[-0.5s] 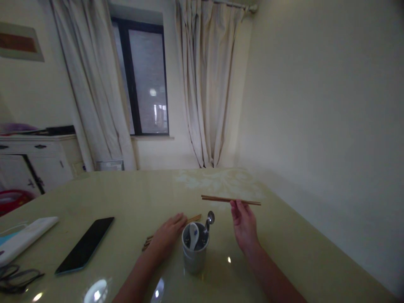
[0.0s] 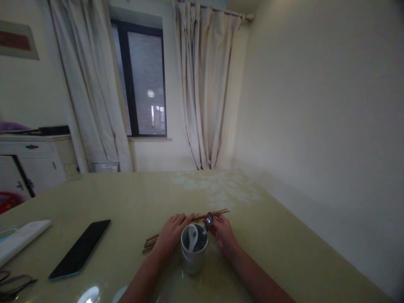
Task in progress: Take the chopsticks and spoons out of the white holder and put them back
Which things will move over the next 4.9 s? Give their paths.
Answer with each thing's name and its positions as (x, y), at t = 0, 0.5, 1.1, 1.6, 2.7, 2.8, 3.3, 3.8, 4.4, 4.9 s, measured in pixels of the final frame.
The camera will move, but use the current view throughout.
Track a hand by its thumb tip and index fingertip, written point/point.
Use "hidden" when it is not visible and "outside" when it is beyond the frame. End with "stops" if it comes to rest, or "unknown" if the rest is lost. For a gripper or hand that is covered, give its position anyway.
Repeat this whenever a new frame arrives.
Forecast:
bunch of wooden chopsticks: (169, 234) (173, 228) (174, 227) (178, 229) stops
pair of wooden chopsticks: (203, 216) (174, 223) hidden hidden hidden hidden hidden hidden hidden hidden
small metal spoon: (207, 227) (207, 227) (208, 229) (230, 210) (175, 215) (176, 215) (177, 221) stops
large metal spoon: hidden hidden hidden hidden (203, 240) (203, 239) (224, 210) (191, 219) (167, 222) (168, 222)
white ceramic spoon: (193, 238) (193, 238) (193, 238) (193, 238) (193, 238) (193, 238) (193, 238) (193, 238) (197, 233) (200, 229)
left hand: (185, 228)/(193, 215) (159, 227)/(166, 225) (178, 228)/(181, 223) (181, 230)/(184, 228) (166, 222)/(174, 217) (166, 222)/(175, 218) (169, 224)/(175, 224) (186, 226)/(195, 217) (163, 220)/(168, 221) (187, 218)/(199, 222)
right hand: (208, 214)/(209, 214) (210, 212)/(208, 213) (211, 216)/(207, 216) (249, 198)/(248, 200) (209, 234)/(206, 222) (205, 241)/(203, 234) (242, 202)/(240, 203) (208, 213)/(203, 213) (202, 228)/(204, 227) (198, 228)/(202, 228)

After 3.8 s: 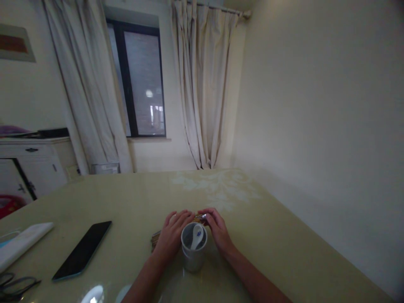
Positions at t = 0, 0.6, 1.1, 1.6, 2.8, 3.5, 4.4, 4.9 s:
white utensil holder: (194, 247) (194, 247) (195, 247) (198, 249) (198, 249) (218, 221) (191, 219) (184, 214)
large metal spoon: (191, 219) (167, 222) (176, 221) stops
white ceramic spoon: (197, 236) (197, 236) (197, 237) (214, 212) (165, 218) (176, 214) stops
left hand: (185, 225)/(195, 216) (163, 220)/(168, 221) (187, 218)/(199, 221) (185, 218)/(202, 224) (155, 221)/(163, 217) (178, 234)/(190, 221) (173, 224)/(180, 217) (170, 221)/(172, 210)
right hand: (207, 213)/(202, 213) (201, 228)/(204, 227) (197, 227)/(201, 227) (224, 204)/(224, 206) (196, 262)/(196, 221) (214, 222)/(220, 200) (186, 226)/(191, 207) (181, 230)/(194, 202)

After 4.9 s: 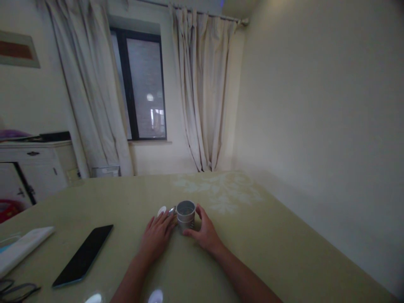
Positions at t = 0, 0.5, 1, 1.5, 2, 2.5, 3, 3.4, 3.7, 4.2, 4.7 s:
white utensil holder: (186, 217) (192, 227) (204, 252) stops
dark wooden chopstick: hidden hidden hidden hidden (204, 225) (229, 201) (214, 224) (208, 223) stops
wooden chopstick: hidden hidden hidden hidden hidden hidden hidden hidden (199, 225) (241, 203) (214, 224)
left hand: (171, 224)/(174, 213) (180, 231)/(184, 221) (185, 235)/(188, 233) (184, 240)/(185, 241) (190, 236)/(195, 235) (181, 226)/(184, 227) (185, 235)/(186, 237) (185, 236)/(187, 238) (192, 234)/(195, 235) (184, 233)/(185, 235) (187, 235)/(191, 234)
right hand: (183, 234)/(195, 204) (189, 245)/(192, 218) (208, 281)/(196, 234) (215, 218)/(211, 222) (214, 222)/(215, 226) (242, 199)/(240, 196) (215, 216)/(213, 209) (213, 214)/(211, 221) (205, 223)/(204, 228) (249, 196)/(248, 197) (216, 215)/(214, 215)

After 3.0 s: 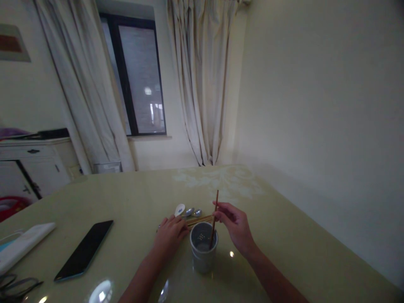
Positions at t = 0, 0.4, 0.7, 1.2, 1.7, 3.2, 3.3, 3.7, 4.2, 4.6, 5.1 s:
wooden chopstick: hidden hidden (199, 220) (242, 198) (214, 219) (212, 219) (212, 219) hidden hidden hidden hidden
wooden chopstick: hidden hidden hidden hidden hidden hidden hidden (211, 214) (236, 206) (217, 219) (214, 218)
left hand: (186, 229)/(187, 231) (186, 230)/(188, 232) (192, 228)/(196, 229) (185, 227)/(186, 229) (188, 230)/(192, 228) (187, 226)/(190, 228) (189, 225)/(191, 227) (191, 222)/(196, 223) (184, 226)/(187, 228) (185, 228)/(187, 229) (198, 229)/(201, 229)
right hand: (215, 212)/(213, 204) (213, 209)/(212, 216) (205, 218)/(205, 223) (251, 191)/(249, 191) (216, 210)/(215, 210) (219, 206)/(215, 211) (218, 207)/(215, 213) (221, 204)/(218, 207) (247, 194)/(246, 192) (219, 211)/(220, 205) (208, 218)/(206, 223)

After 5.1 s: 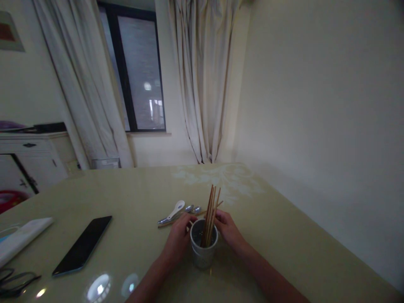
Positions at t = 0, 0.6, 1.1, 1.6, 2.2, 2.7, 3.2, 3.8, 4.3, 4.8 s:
wooden chopstick: (202, 215) (237, 201) (216, 217) (216, 217) (216, 217) (216, 217) hidden hidden hidden hidden
wooden chopstick: hidden (191, 219) (189, 219) (204, 217) (245, 198) (219, 218) (219, 218) (219, 218) hidden hidden
small metal spoon: (188, 214) (188, 214) (188, 214) (188, 214) (188, 214) (188, 222) (198, 219) (244, 204) (215, 219) (210, 226)
large metal spoon: (177, 215) (177, 215) (177, 215) (177, 215) (177, 215) (177, 215) (177, 215) (177, 215) (182, 224) (199, 219)
left hand: (197, 226)/(200, 226) (181, 222)/(183, 222) (186, 221)/(189, 221) (199, 228)/(203, 225) (176, 223)/(184, 217) (181, 222)/(182, 222) (194, 222)/(195, 225) (176, 223)/(182, 215) (181, 223)/(183, 224) (197, 225)/(201, 226)
right hand: (207, 215)/(205, 220) (247, 192)/(244, 191) (222, 206)/(217, 219) (210, 212)/(209, 215) (254, 189)/(254, 190) (224, 206)/(224, 213) (208, 215)/(209, 224) (252, 190)/(252, 192) (227, 208)/(226, 206) (209, 216)/(209, 219)

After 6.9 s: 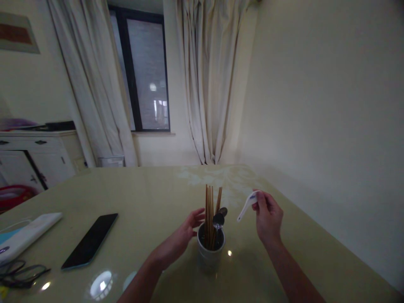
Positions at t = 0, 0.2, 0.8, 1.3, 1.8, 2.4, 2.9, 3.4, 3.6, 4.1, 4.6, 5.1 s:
white utensil holder: (210, 247) (210, 247) (210, 237) (221, 213) (253, 199) stops
white ceramic spoon: (248, 205) (244, 208) (249, 189) stops
left hand: (193, 224)/(205, 211) (206, 272)/(213, 218) (215, 249)/(210, 216) (205, 234)/(200, 211) (202, 229)/(200, 214) (212, 248)/(219, 239) (216, 256)/(226, 246) (217, 259)/(223, 251) (214, 255)/(222, 245) (210, 251)/(217, 243) (207, 248)/(212, 244) (207, 254)/(212, 251)
right hand: (258, 192)/(254, 192) (255, 197)/(250, 195) (225, 213)/(224, 211) (216, 213)/(223, 201) (247, 195)/(255, 191) (193, 257)/(189, 229) (193, 263)/(192, 238) (190, 251)/(201, 238) (191, 248)/(200, 234) (188, 247)/(199, 234) (186, 262)/(196, 235) (184, 274)/(192, 239)

